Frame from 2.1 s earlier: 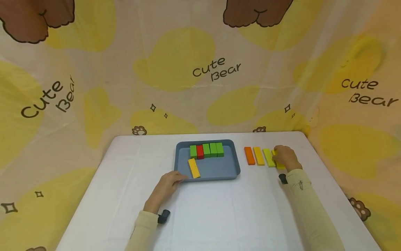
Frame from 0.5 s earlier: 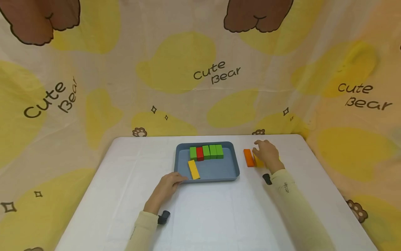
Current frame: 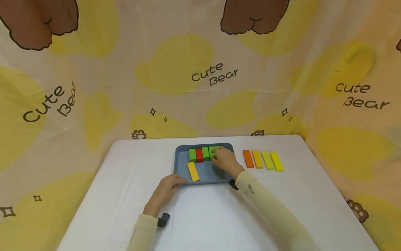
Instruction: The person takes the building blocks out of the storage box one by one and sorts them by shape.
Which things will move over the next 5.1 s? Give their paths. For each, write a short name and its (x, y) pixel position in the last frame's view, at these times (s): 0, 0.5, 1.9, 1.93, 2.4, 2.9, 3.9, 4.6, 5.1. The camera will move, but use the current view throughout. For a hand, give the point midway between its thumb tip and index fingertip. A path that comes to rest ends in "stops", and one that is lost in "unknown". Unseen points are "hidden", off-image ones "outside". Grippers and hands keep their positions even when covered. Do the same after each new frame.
golden yellow flat block: (193, 172) (193, 172) (189, 168) (189, 168) (192, 166) (223, 150) (284, 155) (284, 159) (284, 159)
right hand: (210, 156) (193, 166) (188, 172) (188, 172) (190, 168) (219, 150) (279, 153) (281, 159) (281, 158)

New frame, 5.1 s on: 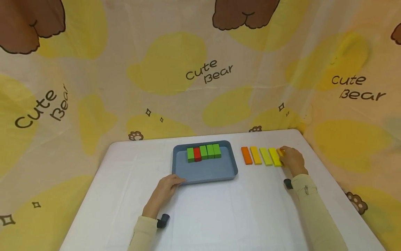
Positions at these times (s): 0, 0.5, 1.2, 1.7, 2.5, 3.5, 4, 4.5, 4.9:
thick green block: (217, 151) (217, 151) (217, 151) (217, 151) (217, 151) (213, 151) (214, 151) (215, 150) (226, 146)
right hand: (279, 154) (279, 154) (258, 146) (224, 145) (210, 149) (210, 151) (210, 152) (213, 151) (221, 147)

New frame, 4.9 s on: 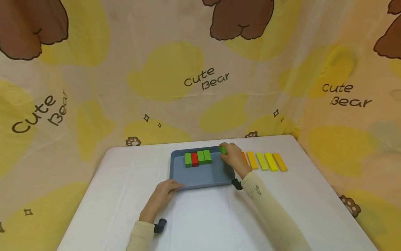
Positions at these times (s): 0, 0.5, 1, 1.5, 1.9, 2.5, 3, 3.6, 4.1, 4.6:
thick green block: (223, 151) (242, 160) (248, 173) stops
right hand: (219, 151) (237, 160) (244, 174) (245, 176) (245, 176) (241, 165) (217, 152) (203, 154) stops

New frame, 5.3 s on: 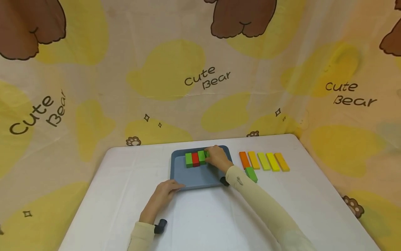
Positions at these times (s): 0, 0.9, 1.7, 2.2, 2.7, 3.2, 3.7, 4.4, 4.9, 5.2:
thick green block: (207, 154) (240, 158) (260, 174) stops
right hand: (203, 155) (236, 157) (258, 174) (257, 175) (256, 171) (234, 156) (206, 151) (196, 156) stops

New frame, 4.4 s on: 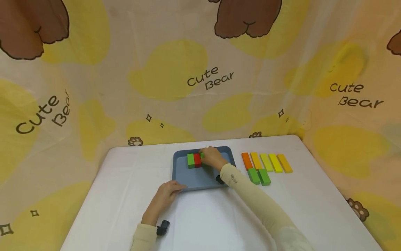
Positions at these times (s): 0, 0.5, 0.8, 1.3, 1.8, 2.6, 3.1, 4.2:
thick green block: (202, 155) (201, 156) (201, 156) (200, 156) (202, 156) (221, 152) (256, 157) (274, 176)
right hand: (198, 157) (197, 157) (197, 157) (197, 157) (198, 158) (215, 153) (250, 157) (268, 177)

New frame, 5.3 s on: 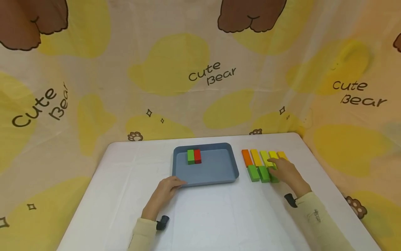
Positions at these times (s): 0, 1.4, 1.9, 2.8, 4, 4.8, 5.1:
thick red block: (197, 156) (197, 156) (195, 157) (194, 156) (243, 151) (285, 171) (284, 173)
right hand: (266, 166) (195, 150) (191, 156) (190, 158) (239, 150) (281, 170) (280, 173)

